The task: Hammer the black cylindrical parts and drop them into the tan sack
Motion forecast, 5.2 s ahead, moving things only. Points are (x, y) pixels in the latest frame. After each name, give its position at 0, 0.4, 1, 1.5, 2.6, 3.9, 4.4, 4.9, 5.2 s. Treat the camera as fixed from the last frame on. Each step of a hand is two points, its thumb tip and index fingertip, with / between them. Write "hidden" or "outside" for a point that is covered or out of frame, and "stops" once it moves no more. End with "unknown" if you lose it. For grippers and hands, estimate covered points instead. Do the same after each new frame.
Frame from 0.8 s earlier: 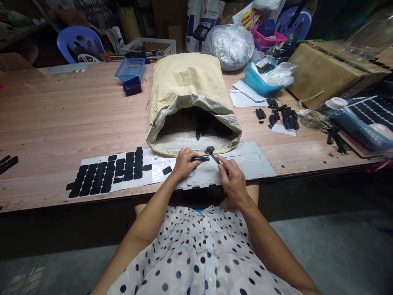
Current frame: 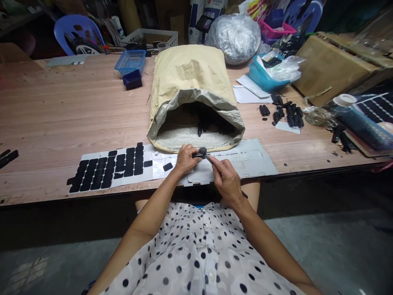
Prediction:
small mallet with black grip: (219, 169) (230, 158) stops
black cylindrical part: (198, 155) (201, 155) (198, 149) (212, 178) hidden hidden hidden hidden hidden
black cylindrical part: (200, 129) (200, 129) (200, 129) (200, 129) (197, 130) (199, 148) (198, 156) stops
left hand: (200, 158)/(201, 157) (200, 158)/(201, 156) (193, 147)/(193, 158) (208, 180)/(209, 181) (195, 127)/(196, 126) (192, 149)/(199, 147) (192, 159)/(198, 155) (197, 156)/(199, 156) (198, 156)/(198, 156)
right hand: (215, 166)/(207, 157) (225, 157)/(221, 149) stops

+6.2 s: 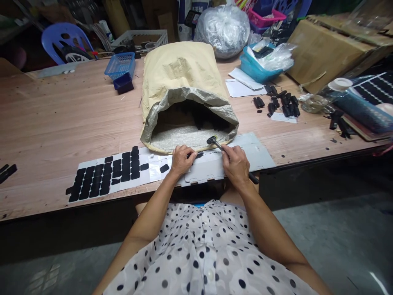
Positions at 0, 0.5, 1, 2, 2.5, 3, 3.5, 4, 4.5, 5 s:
small mallet with black grip: (228, 156) (220, 168) (219, 170) (225, 166) (226, 164) (224, 165) (222, 164) (231, 166) (227, 163) (227, 163)
black cylindrical part: (196, 156) (196, 156) (195, 157) (197, 156) (196, 156) (196, 155) (196, 155) (195, 159) (186, 174) (185, 174)
left hand: (195, 153)/(195, 157) (196, 156)/(197, 158) (197, 157)/(197, 158) (196, 155)/(197, 158) (193, 152)/(195, 155) (197, 157)/(197, 155) (198, 156)/(198, 156) (196, 161)/(196, 159) (189, 173)/(188, 173) (184, 173)/(186, 172)
right hand: (223, 152)/(219, 146) (215, 164)/(208, 156) (215, 165)/(207, 158) (221, 163)/(214, 154) (222, 160)/(215, 153) (220, 163)/(214, 155) (218, 161)/(210, 153) (226, 162)/(219, 154) (221, 161)/(216, 155) (221, 160)/(216, 154)

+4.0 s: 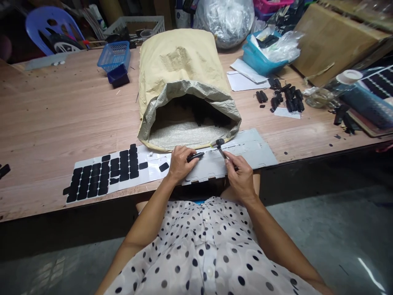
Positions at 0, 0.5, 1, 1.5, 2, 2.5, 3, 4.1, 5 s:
black cylindrical part: (195, 156) (186, 171) (185, 171) (185, 170) (183, 169) (188, 168) stops
left hand: (196, 158)/(196, 156) (189, 171)/(188, 171) (184, 171)/(186, 169) (183, 171)/(187, 165) (183, 171)/(187, 163) (190, 168)/(188, 164) (189, 167)/(189, 167) (193, 169)/(190, 163) (191, 172)/(190, 161)

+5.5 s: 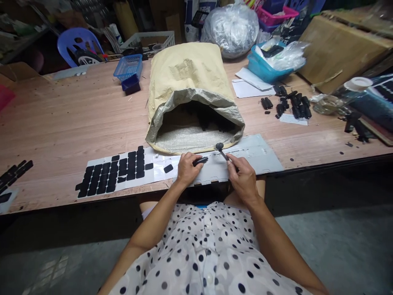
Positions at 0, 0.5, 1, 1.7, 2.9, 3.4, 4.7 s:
small mallet with black grip: (232, 164) (225, 168) (221, 173) (232, 153) (230, 151) (231, 152) (229, 164)
black cylindrical part: (200, 161) (201, 159) (201, 158) (212, 174) hidden hidden hidden
black cylindrical part: hidden hidden hidden hidden hidden (197, 139) (203, 157)
left hand: (200, 163)/(203, 158) (204, 162)/(206, 159) (203, 162)/(203, 149) (213, 177)/(218, 173) (201, 126)/(201, 127) (195, 145)/(196, 142) (203, 160)/(203, 158)
right hand: (229, 162)/(223, 154) (223, 167)/(215, 159) (217, 170)/(210, 163) (227, 148)/(222, 144) (225, 149)/(222, 143) (225, 149)/(222, 143) (227, 159)/(220, 152)

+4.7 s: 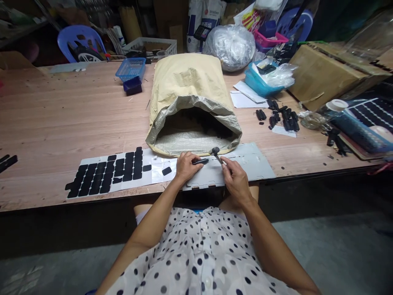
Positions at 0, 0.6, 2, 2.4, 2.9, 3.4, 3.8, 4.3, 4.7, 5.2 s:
small mallet with black grip: (225, 170) (223, 175) (230, 161) stops
black cylindrical part: (200, 161) (199, 161) (201, 160) (200, 160) (196, 169) hidden hidden hidden hidden hidden
left hand: (201, 164)/(201, 162) (202, 164)/(202, 162) (199, 158)/(201, 163) (197, 157)/(195, 167) (195, 161)/(194, 177) (196, 199)/(194, 198) (213, 159)/(210, 164) (206, 132)/(203, 127) (195, 160)/(199, 156) (197, 164)/(199, 160)
right hand: (224, 164)/(218, 157) (219, 171)/(213, 163) (224, 156)/(221, 151) stops

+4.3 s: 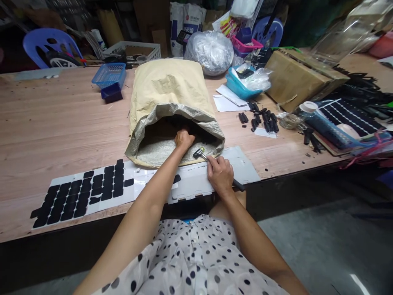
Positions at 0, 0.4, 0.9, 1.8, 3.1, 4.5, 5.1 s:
small mallet with black grip: (216, 167) (215, 166) (217, 165) (209, 179) (214, 171) (220, 167) (219, 168)
black cylindrical part: hidden (186, 163) (186, 167) (188, 166) (190, 166) (185, 205) hidden
left hand: (192, 137)/(190, 133) (182, 168)/(186, 163) (185, 171)/(187, 167) (187, 170)/(191, 165) (187, 171)/(187, 159) (189, 210)/(195, 210) (201, 135)/(202, 134)
right hand: (209, 163)/(206, 157) (210, 162)/(207, 157) (211, 161)/(208, 156) (205, 176)/(198, 168) (209, 167)/(204, 160) (214, 162)/(211, 157) (214, 164)/(211, 158)

